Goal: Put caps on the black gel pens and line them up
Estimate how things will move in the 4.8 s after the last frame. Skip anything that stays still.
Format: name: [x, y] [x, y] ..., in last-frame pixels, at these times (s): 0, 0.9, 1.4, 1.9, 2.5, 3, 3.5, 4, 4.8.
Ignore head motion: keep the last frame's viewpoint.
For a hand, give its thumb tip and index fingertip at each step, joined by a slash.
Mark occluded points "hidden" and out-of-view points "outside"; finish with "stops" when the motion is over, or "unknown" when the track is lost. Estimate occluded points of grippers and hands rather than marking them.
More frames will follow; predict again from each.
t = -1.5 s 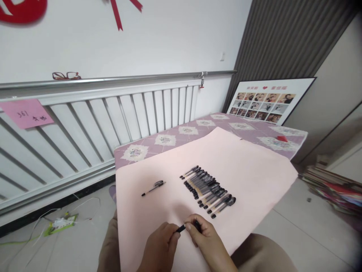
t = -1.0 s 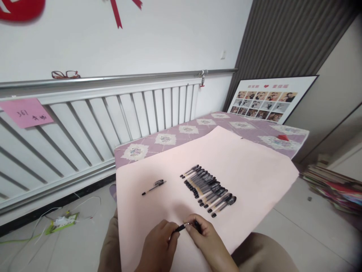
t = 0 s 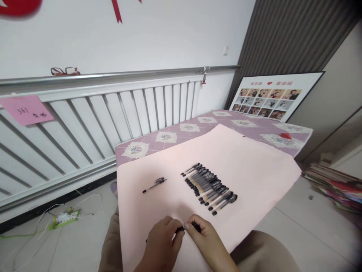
black gel pen: [175, 230] [175, 230] [173, 230] [173, 230] [165, 223] [154, 194] [156, 193] [153, 190] [152, 190]
clear and black pen cap: [196, 226] [198, 223] [199, 223] [196, 225] [197, 214] [176, 190] [172, 187] [167, 185] [168, 188]
left hand: [178, 231]/[183, 232] [179, 230]/[184, 228] [175, 227]/[180, 231] [176, 228]/[182, 228] [169, 219]/[174, 220] [165, 187]/[166, 189] [162, 191]/[163, 187] [156, 187]/[158, 189] [154, 199]/[158, 201]
right hand: [185, 222]/[188, 231] [186, 222]/[185, 222] [187, 220]/[186, 219] [185, 223]/[182, 222] [186, 212]/[185, 212] [173, 191]/[170, 192] [172, 187]/[169, 188] [168, 185]/[165, 185] [173, 189]/[168, 185]

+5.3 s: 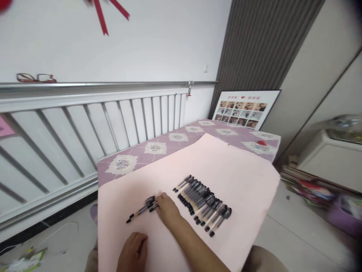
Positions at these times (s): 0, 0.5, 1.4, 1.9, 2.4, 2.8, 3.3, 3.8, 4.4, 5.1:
black gel pen: [221, 223] [221, 223] [229, 226] [217, 233] [204, 233] [205, 234] [200, 235] [192, 235] [173, 242] [144, 227]
clear and black pen cap: hidden hidden [234, 222] [224, 221] [230, 217] [224, 224] [220, 225] [211, 227] [192, 231] [169, 210]
left hand: [145, 239]/[149, 240] [152, 239]/[155, 239] [217, 230]/[220, 231] [215, 235]/[218, 233] [205, 236]/[206, 241] [202, 235]/[204, 241] [198, 236]/[200, 241] [190, 236]/[193, 239] [172, 244]/[176, 243] [143, 227]/[146, 227]
right hand: [159, 206]/[156, 204] [232, 209]/[230, 204] [243, 215]/[237, 209] [222, 218]/[217, 225] [225, 215]/[224, 215] [213, 219]/[216, 228] [209, 221]/[213, 231] [200, 225]/[202, 231] [182, 232]/[186, 239] [166, 211]/[164, 213]

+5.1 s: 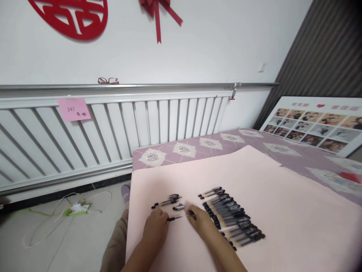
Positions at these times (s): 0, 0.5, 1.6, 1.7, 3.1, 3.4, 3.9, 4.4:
black gel pen: [166, 220] [163, 217] [163, 213] stops
clear and black pen cap: [192, 215] [187, 210] [187, 210] [187, 210] [186, 210] [186, 208] [185, 208] [188, 206]
left hand: [165, 220]/[167, 221] [168, 216]/[171, 216] [170, 212]/[172, 211] [170, 213]/[172, 211] [167, 212]/[171, 209] [168, 213]/[172, 212] stops
right hand: [189, 215]/[187, 216] [186, 209]/[183, 212] [187, 211]/[183, 209] [187, 211]/[183, 209] [185, 211]/[183, 208] [186, 209]/[183, 206] [185, 209]/[181, 205] [186, 206]/[184, 206]

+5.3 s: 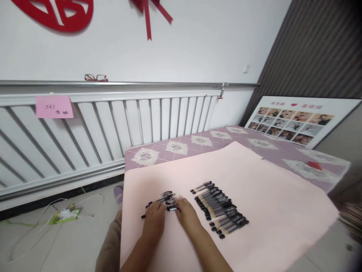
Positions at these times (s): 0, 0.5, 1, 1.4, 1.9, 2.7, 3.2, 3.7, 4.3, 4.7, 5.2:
black gel pen: [234, 229] [234, 229] [238, 232] [233, 237] [219, 247] [187, 256] [190, 262] [171, 247] [176, 251] stops
clear and black pen cap: hidden hidden [247, 227] [245, 237] [232, 249] [202, 248] [202, 252] [221, 240] [201, 249] stops
left hand: [161, 210]/[167, 209] [162, 212]/[166, 207] [169, 221]/[172, 218] [178, 239]/[183, 237] [185, 249]/[190, 239] [186, 253]/[189, 258] [191, 256]/[192, 261] [172, 245]/[175, 252] [175, 251]/[180, 257] [175, 251]/[180, 255] [173, 249]/[180, 249]
right hand: [179, 209]/[174, 206] [238, 217]/[234, 211] [247, 232]/[246, 220] [254, 241]/[246, 231] [239, 252]/[237, 255] [196, 245]/[194, 248] [199, 243]/[194, 252] [212, 235]/[215, 234] [189, 242]/[191, 253] stops

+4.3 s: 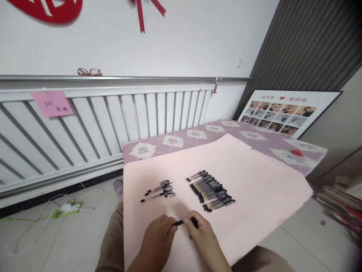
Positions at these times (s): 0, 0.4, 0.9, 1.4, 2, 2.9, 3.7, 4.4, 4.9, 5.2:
black gel pen: [174, 224] [174, 225] [173, 223] [172, 222] [167, 220] [160, 203] stops
clear and black pen cap: [195, 221] [196, 222] [194, 222] [192, 223] [195, 217] [177, 203] [179, 195] [170, 203] [170, 202] [165, 204]
left hand: [173, 226]/[177, 230] [172, 226]/[177, 228] [171, 224]/[177, 224] [170, 223]/[175, 223] [167, 221]/[172, 220] [163, 202]/[166, 201] [160, 200]/[162, 200] [162, 211]/[167, 212] stops
right hand: [184, 217]/[186, 225] [184, 216]/[187, 226] [183, 217]/[185, 225] [182, 218]/[184, 227] [184, 213]/[184, 215] [176, 203]/[173, 203] [175, 195]/[175, 193] [173, 201]/[172, 200] [176, 202]/[173, 200] [170, 202]/[167, 201]

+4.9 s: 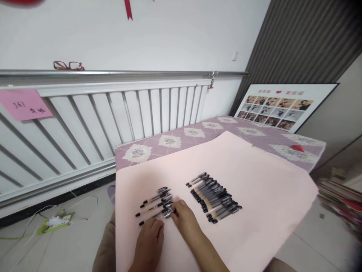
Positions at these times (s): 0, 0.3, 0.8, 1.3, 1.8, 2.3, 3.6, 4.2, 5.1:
black gel pen: [227, 214] [227, 214] [227, 214] [227, 214] [231, 223] [233, 228] [218, 229] [215, 228] [214, 226]
clear and black pen cap: hidden hidden hidden [239, 212] [241, 220] [249, 224] [242, 226] [239, 226] [238, 225]
left hand: [160, 227]/[165, 226] [160, 226]/[165, 227] [161, 228]/[163, 227] [207, 226]/[211, 224] [224, 227]/[223, 225] [222, 231]/[225, 234] [220, 229]/[222, 234] [217, 229]/[221, 230] [216, 228]/[218, 229]
right hand: [176, 214]/[172, 212] [169, 215]/[165, 214] [215, 204]/[211, 203] [247, 213]/[245, 204] [249, 223]/[243, 215] [255, 219]/[247, 217] [230, 220]/[232, 228] [228, 221]/[225, 222] [226, 222]/[224, 222]

